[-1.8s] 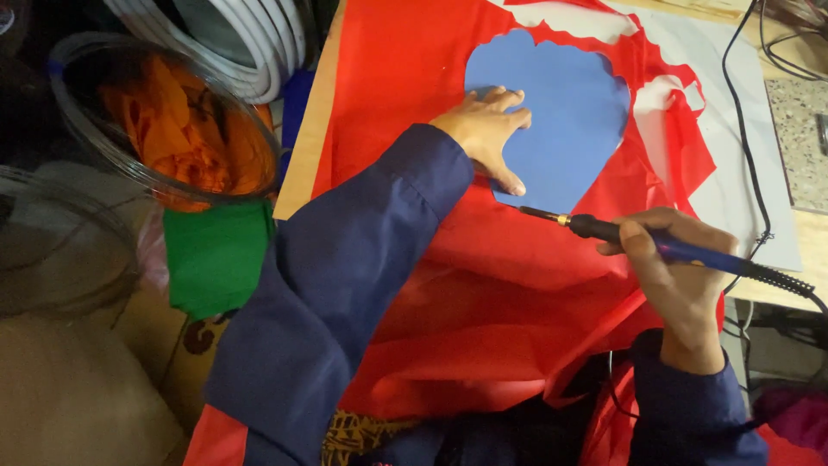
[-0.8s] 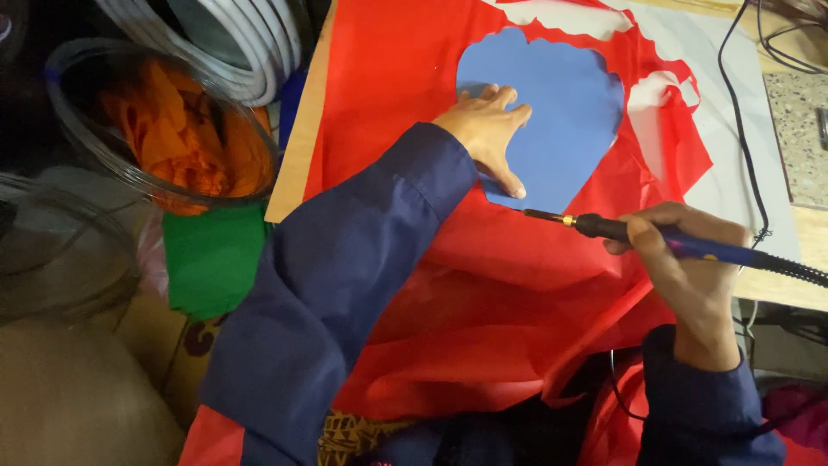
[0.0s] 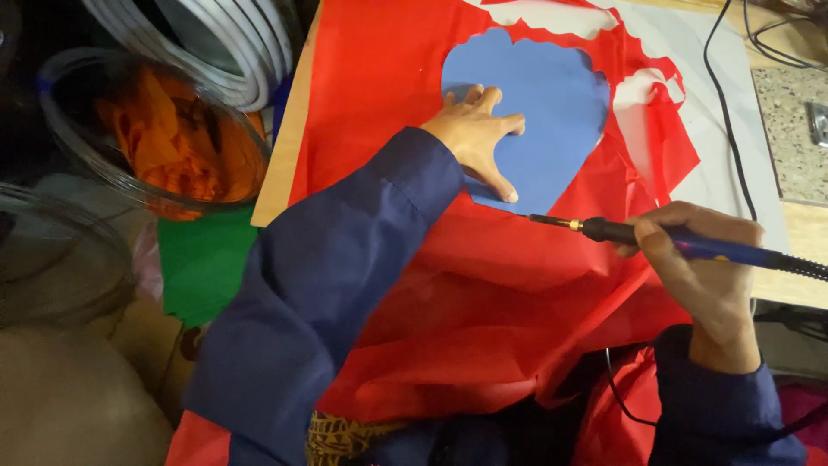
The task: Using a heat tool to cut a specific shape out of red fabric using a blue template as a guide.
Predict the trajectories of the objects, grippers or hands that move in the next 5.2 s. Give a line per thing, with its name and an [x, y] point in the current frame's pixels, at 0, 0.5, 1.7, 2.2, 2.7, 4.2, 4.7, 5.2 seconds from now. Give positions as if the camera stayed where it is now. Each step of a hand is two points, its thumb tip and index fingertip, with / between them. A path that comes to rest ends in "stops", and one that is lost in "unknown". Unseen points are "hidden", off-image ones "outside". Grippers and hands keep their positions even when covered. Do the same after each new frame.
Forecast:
blue and black soldering iron: [668, 242] [680, 243] [620, 240] [599, 233] [632, 234] [690, 249] [604, 235] [617, 231]
right hand: [639, 220]/[633, 231] [653, 223]/[646, 235] [592, 216]/[584, 227] [569, 213]/[562, 221] [602, 211]/[596, 225] [664, 225]/[661, 233] [577, 213]/[570, 224] [587, 209]/[580, 222]

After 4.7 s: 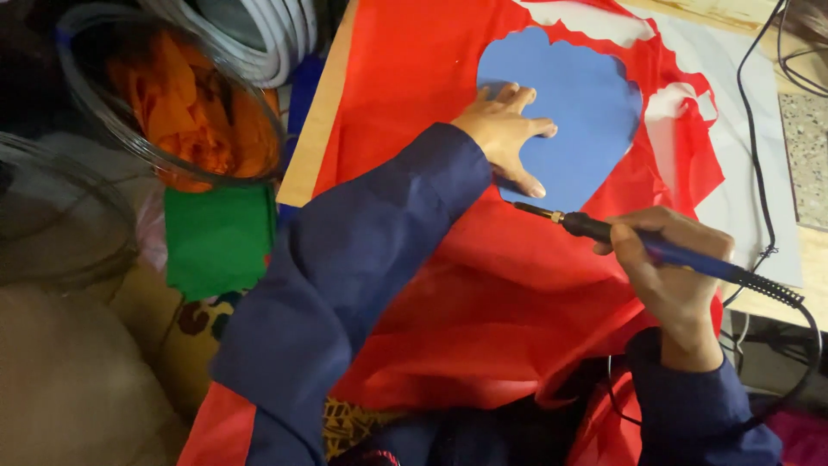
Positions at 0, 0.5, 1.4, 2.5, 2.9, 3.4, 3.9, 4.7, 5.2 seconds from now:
blue and black soldering iron: [643, 243] [657, 241] [721, 259] [704, 213] [694, 207] [671, 227] [649, 246] [617, 267] [607, 277]
blue petal template: [560, 113] [560, 114] [564, 116] [557, 111] [555, 112] [551, 114] [547, 113] [541, 110] [539, 111]
left hand: [541, 201]/[552, 135] [539, 201]/[549, 138] [541, 203]/[548, 138] [550, 204]/[577, 155] [549, 206]/[575, 158] [549, 209]/[572, 157] [542, 208]/[562, 164] stops
right hand: [618, 219]/[608, 230] [628, 217]/[619, 229] [695, 233]/[690, 241] [689, 193]/[681, 196] [676, 182]/[673, 189] [654, 204]/[649, 212] [631, 223]/[626, 229] [593, 241]/[597, 246] [577, 247]/[578, 256]

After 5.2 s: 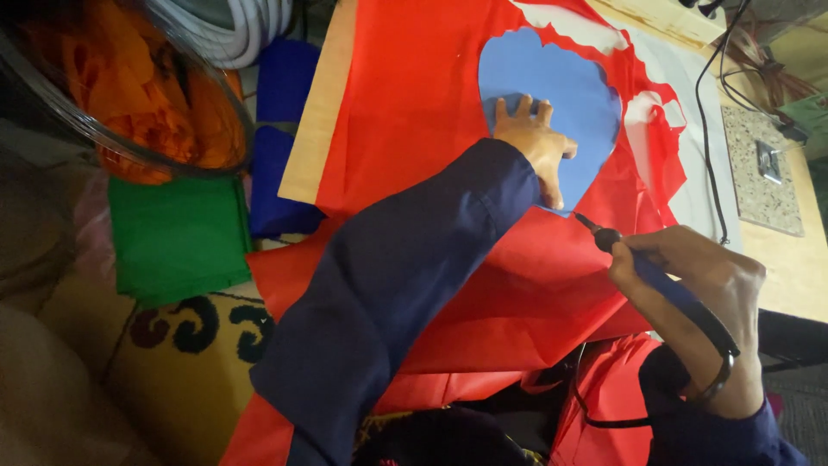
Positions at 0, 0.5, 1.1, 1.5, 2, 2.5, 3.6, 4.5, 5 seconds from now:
blue and black soldering iron: [649, 273] [649, 280] [777, 272] [693, 240] [647, 236] [661, 246] outside [807, 181] [805, 185]
blue petal template: [551, 111] [553, 110] [554, 113] [565, 114] [573, 118] [574, 119] [581, 115] stops
large red fabric sheet: [520, 259] [520, 259] [520, 259] [520, 259] [520, 259] [529, 250] [512, 241] stops
left hand: [549, 209]/[566, 160] [552, 210]/[568, 158] [551, 213]/[569, 158] [564, 215]/[577, 152] [570, 213]/[578, 157] [572, 215]/[575, 159] [570, 207]/[584, 150] stops
right hand: [619, 245]/[618, 253] [615, 257]/[615, 265] [743, 246]/[793, 231] [663, 255]/[660, 240] [604, 258]/[625, 238] [614, 272]/[631, 253] outside [823, 201]/[791, 172] outside/[826, 160]

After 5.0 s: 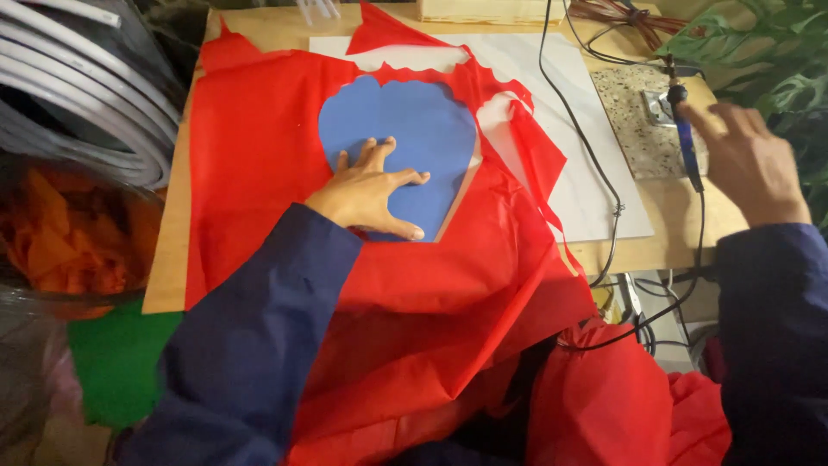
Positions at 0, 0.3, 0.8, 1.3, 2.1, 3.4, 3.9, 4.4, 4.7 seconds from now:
blue petal template: [401, 150] [398, 154] [395, 154] [388, 154] [372, 161] [383, 153] stops
large red fabric sheet: [399, 282] [399, 282] [413, 277] [423, 275] [425, 280] [417, 268] [405, 275] [390, 284] [390, 284]
left hand: [417, 242]/[426, 178] [418, 245]/[427, 170] [419, 225]/[423, 178] [415, 234]/[411, 166] [391, 199]/[393, 153] [414, 231]/[398, 155] [414, 232]/[398, 152] [410, 233]/[398, 152] [419, 227]/[401, 153]
right hand: [729, 142]/[685, 103] [655, 129]/[655, 103] [489, 206]/[486, 171] [432, 101]/[438, 81] [335, 94]/[333, 81] [481, 116]/[472, 99] [471, 153]/[472, 119] [481, 235]/[477, 190] [421, 286]/[411, 241]

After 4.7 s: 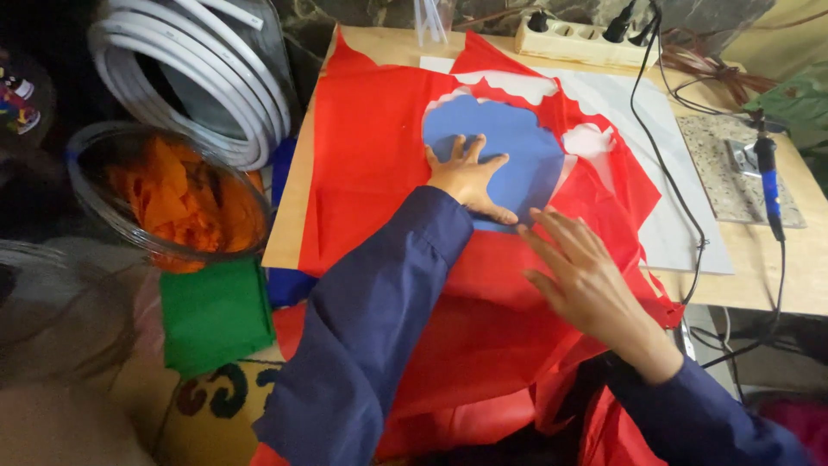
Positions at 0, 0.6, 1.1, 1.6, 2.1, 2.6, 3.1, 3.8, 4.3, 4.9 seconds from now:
blue petal template: [495, 157] [493, 168] [496, 166] [500, 165] [506, 166] [506, 160] [514, 122] [600, 132] [591, 222] [613, 257]
large red fabric sheet: [488, 269] [477, 290] [485, 282] [485, 282] [485, 282] [485, 282] [471, 279] [437, 378] stops
left hand: [519, 224]/[505, 159] [516, 223]/[503, 160] [515, 225]/[505, 160] [515, 227]/[503, 164] [518, 231]/[504, 168] [514, 230]/[496, 156] [415, 76]/[419, 78] [466, 240]/[481, 234] [471, 308]/[486, 310] [509, 303]/[519, 304]
right hand: [523, 273]/[520, 231] [504, 299]/[504, 265] [535, 197]/[542, 177] [530, 127]/[543, 107] [532, 129]/[549, 123] [534, 115]/[542, 104] [578, 65]/[592, 51] [714, 65]/[727, 13] [695, 149]/[699, 115] [701, 188]/[705, 172]

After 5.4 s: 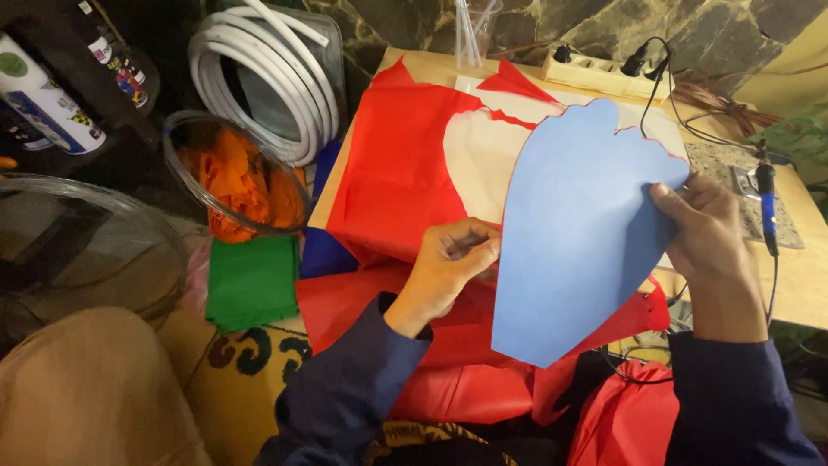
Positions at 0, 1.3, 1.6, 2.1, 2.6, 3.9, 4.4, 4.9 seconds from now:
blue petal template: [581, 228] [615, 311] [612, 330] [654, 288] [716, 203] [534, 204] stops
red fabric petal cutout: hidden [490, 297] [414, 319] [375, 283] [309, 294] [579, 371] [622, 396] outside
left hand: [501, 244]/[505, 251] [444, 279]/[439, 278] [368, 276]/[364, 276] [283, 280]/[290, 282] [252, 279]/[269, 271] [489, 320]/[548, 323] [560, 341]/[581, 336] [602, 346]/[628, 321]
right hand: [653, 187]/[666, 191] [676, 320]/[717, 252] [690, 339]/[713, 268] [740, 283]/[798, 222] [784, 258]/[772, 291] [626, 417]/[620, 396] [683, 446]/[681, 433] outside

